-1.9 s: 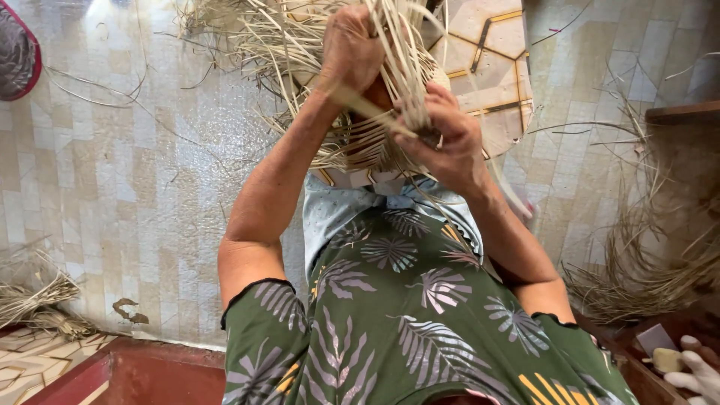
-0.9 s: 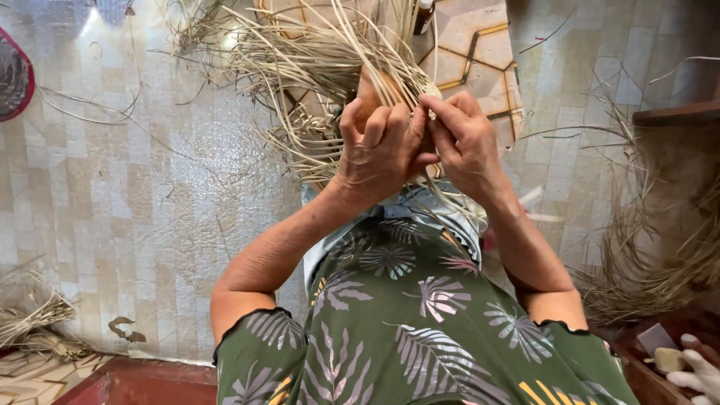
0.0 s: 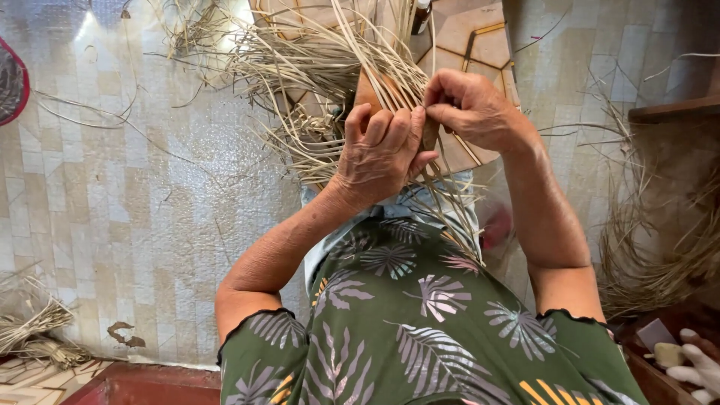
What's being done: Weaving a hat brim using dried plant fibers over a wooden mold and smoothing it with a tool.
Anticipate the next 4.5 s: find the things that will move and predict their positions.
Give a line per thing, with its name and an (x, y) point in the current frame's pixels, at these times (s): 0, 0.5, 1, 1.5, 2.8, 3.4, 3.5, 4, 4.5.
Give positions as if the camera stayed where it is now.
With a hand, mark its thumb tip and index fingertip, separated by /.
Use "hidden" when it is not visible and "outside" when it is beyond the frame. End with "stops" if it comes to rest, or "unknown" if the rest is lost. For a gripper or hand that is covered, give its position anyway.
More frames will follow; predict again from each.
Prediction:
left hand: (439, 153)/(420, 108) (436, 179)/(422, 137) (448, 201)/(448, 196) (419, 94)/(420, 81) (371, 126)/(358, 138) (383, 120)/(369, 133) (382, 121)/(371, 133) (381, 118)/(352, 91) (382, 120)/(396, 72)
right hand: (434, 110)/(428, 112) (432, 107)/(432, 114) (380, 148)/(378, 143) (428, 122)/(451, 73) (417, 126)/(399, 115) (419, 129)/(402, 117) (418, 149)/(400, 129) (435, 183)/(438, 159) (424, 136)/(428, 94)

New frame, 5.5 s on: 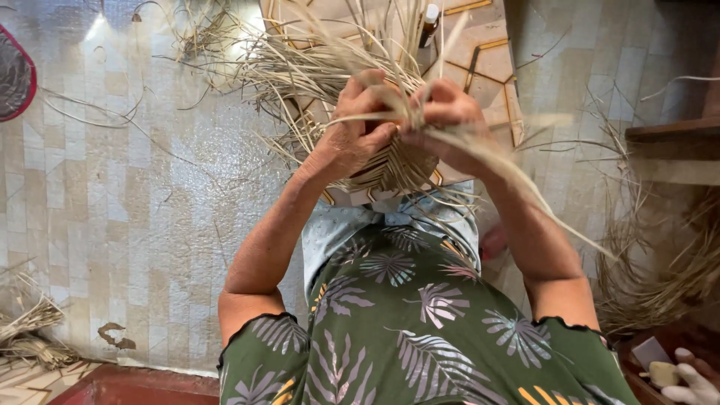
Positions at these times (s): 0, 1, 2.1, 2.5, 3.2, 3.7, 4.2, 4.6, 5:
left hand: (392, 127)/(400, 97) (411, 127)/(404, 103) (414, 115)/(410, 100) (424, 118)/(411, 101) (425, 111)/(409, 99) (428, 105)/(410, 94) (422, 108)/(414, 110) (441, 110)/(444, 102) (419, 114)/(428, 111)
right hand: (401, 133)/(402, 129) (415, 131)/(416, 124) (430, 121)/(428, 121) (418, 104)/(419, 96) (415, 112)/(421, 100) (422, 96)/(423, 103) (439, 108)/(436, 106) (436, 102)/(429, 107) (463, 125)/(455, 117)

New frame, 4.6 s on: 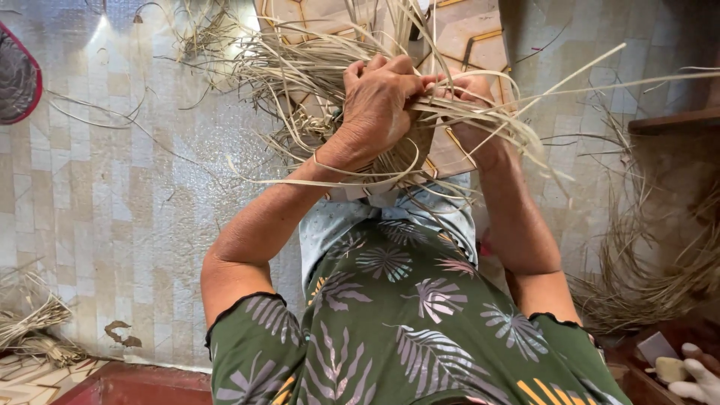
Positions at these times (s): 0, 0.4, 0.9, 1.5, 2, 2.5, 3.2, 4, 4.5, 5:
left hand: (430, 98)/(434, 90) (409, 103)/(417, 100) (382, 40)/(386, 53) (309, 32)/(305, 32) (361, 24)/outside (411, 120)/(391, 79) (428, 154)/(421, 119) (416, 78)/(400, 85) (359, 115)/(353, 126) (274, 150)/(261, 161)
right hand: (424, 89)/(418, 95) (451, 111)/(444, 104) (377, 139)/(383, 107) (444, 182)/(449, 146) (497, 137)/(520, 110) (424, 110)/(413, 94) (405, 91)/(408, 98) (409, 120)/(437, 73) (414, 121)/(395, 101) (406, 123)/(388, 103)

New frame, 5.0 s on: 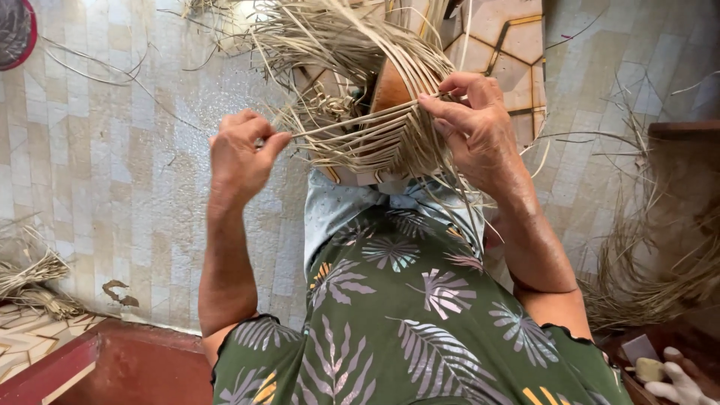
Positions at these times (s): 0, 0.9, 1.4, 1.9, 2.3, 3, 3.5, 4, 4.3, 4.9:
small dark bottle with white cap: (451, 8) (451, 8) hidden hidden hidden (458, 5) (578, 90) (466, 152) (453, 81) (445, 69)
left hand: (289, 133)/(274, 144) (407, 108)/(385, 112) (389, 108)/(374, 121) (386, 113)/(367, 127) (387, 106)/(368, 121) (384, 104)/(370, 119) (381, 102)/(370, 117) (380, 103)/(366, 119) (380, 101)/(359, 124) (381, 107)/(359, 122)
right hand: (436, 119)/(420, 96) (445, 124)/(426, 100) (436, 193)/(421, 189) (474, 29)/(441, 38) outside/(486, 7) (450, 2)/outside (579, 75)/(588, 71) (471, 145)/(478, 133) (461, 61)/(450, 64) (448, 55)/(440, 63)

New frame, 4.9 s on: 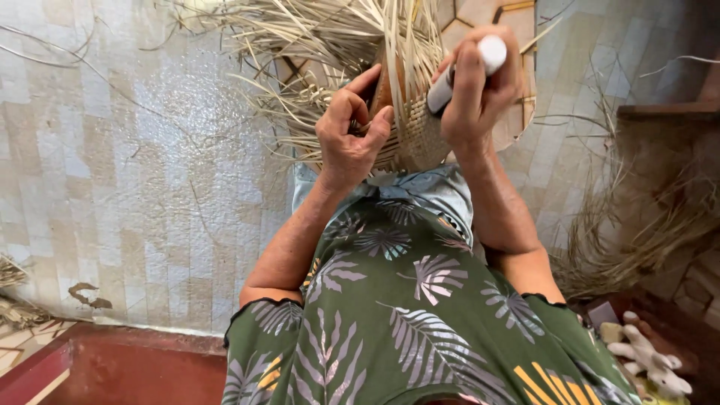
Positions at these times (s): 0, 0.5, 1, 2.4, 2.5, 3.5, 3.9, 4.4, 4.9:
small dark bottle with white cap: (461, 74) (461, 75) (459, 80) (430, 149) (435, 133) (452, 95) (468, 150) (470, 156) (484, 141)
right hand: (468, 61)/(456, 68) (471, 52)/(460, 57) (466, 58)/(457, 66) (421, 140)/(420, 132) (427, 129)/(424, 119) (455, 76)/(449, 80) (467, 135)/(459, 129) (470, 142)/(463, 134) (488, 128)/(479, 122)

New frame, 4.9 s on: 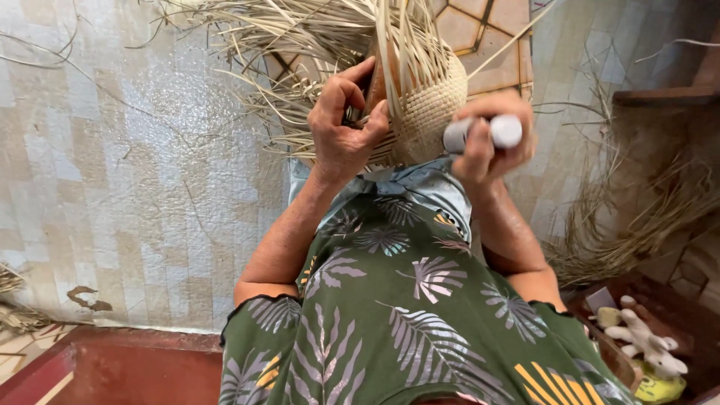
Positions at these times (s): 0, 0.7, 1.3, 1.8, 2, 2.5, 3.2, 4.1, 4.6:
small dark bottle with white cap: (480, 134) (488, 79) (501, 103) (502, 109) (492, 49) (491, 37) (488, 137) (507, 110) (488, 142)
right hand: (484, 120)/(475, 114) (496, 50)/(485, 57) (510, 76)/(496, 80) (511, 76)/(499, 83) (503, 20)/(494, 33) (507, 3)/(500, 18) (494, 115)/(481, 114) (514, 78)/(504, 84) (495, 119)/(483, 116)

